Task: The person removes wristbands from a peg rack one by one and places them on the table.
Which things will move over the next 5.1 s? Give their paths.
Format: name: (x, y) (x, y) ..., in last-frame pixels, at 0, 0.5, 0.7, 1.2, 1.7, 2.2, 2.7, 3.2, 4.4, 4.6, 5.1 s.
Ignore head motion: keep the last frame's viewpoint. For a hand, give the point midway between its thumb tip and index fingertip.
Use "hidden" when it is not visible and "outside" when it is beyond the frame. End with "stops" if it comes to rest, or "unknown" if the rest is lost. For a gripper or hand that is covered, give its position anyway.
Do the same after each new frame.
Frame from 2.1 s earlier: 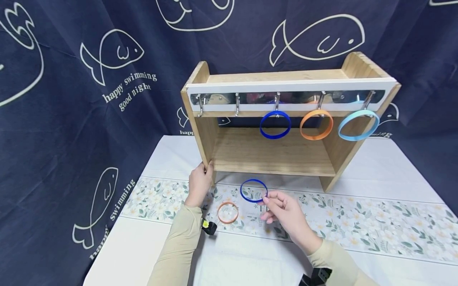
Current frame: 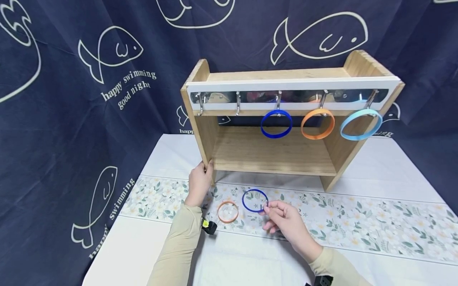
dark blue wristband: (255, 200) (254, 203) (253, 205) (252, 208) (250, 211) stops
right hand: (268, 210) (267, 212) (266, 214) (265, 217) (263, 220) (262, 221) (264, 220) (268, 216) (271, 206) (271, 201) (278, 189)

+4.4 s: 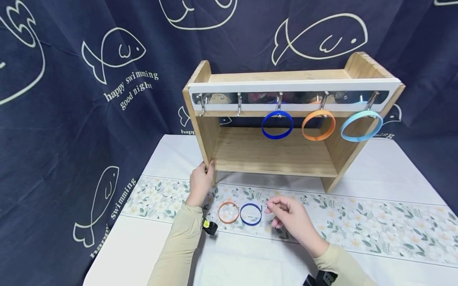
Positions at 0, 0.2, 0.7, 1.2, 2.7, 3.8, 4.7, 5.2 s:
right hand: (271, 206) (272, 202) (279, 190) (284, 183) (292, 156) (288, 140) (290, 142) (294, 140)

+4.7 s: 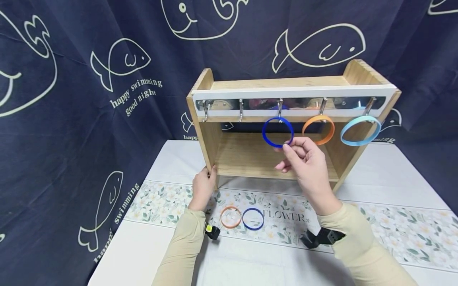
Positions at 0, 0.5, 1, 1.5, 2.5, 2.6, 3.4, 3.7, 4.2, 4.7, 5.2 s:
dark blue wristband: (278, 132) (280, 132) (283, 134) (285, 134) (285, 141) (286, 142) (287, 152) (287, 156) (289, 164) (289, 171) (289, 176)
right hand: (290, 146) (295, 144) (298, 147) (301, 147) (300, 153) (300, 154) (302, 164) (302, 168) (304, 176) (304, 183) (303, 187)

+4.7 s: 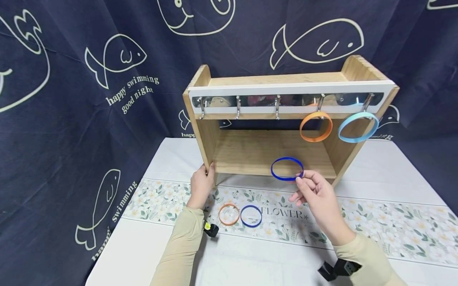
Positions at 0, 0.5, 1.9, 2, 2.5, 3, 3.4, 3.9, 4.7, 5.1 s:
dark blue wristband: (287, 168) (287, 173) (282, 191) (281, 192) (279, 199) (279, 202) (278, 203) (279, 205) (277, 210) (276, 213)
right hand: (302, 180) (301, 184) (296, 199) (295, 201) (294, 206) (294, 209) (293, 211) (293, 213) (291, 217) (290, 220)

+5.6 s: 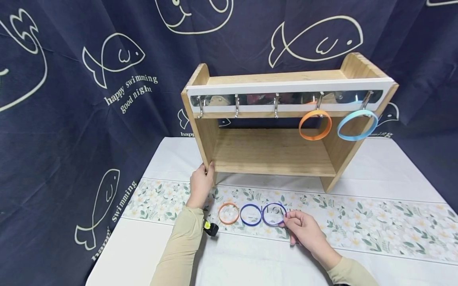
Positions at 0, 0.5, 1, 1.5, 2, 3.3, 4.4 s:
right hand: (288, 221) (288, 221) (291, 220) (295, 215) (296, 210) (312, 171) (321, 144)

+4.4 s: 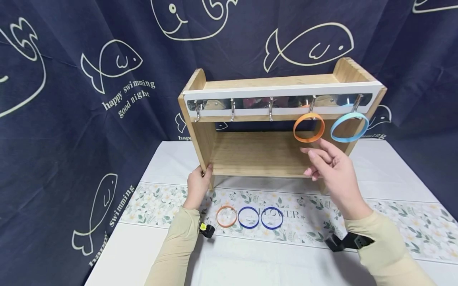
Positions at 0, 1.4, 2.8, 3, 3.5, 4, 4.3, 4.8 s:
orange wristband: (309, 128) (310, 130) (311, 143) (309, 146) (313, 153) (312, 162) (312, 165) (309, 172)
right hand: (315, 146) (323, 145) (325, 156) (325, 159) (328, 167) (328, 176) (329, 180) (326, 187)

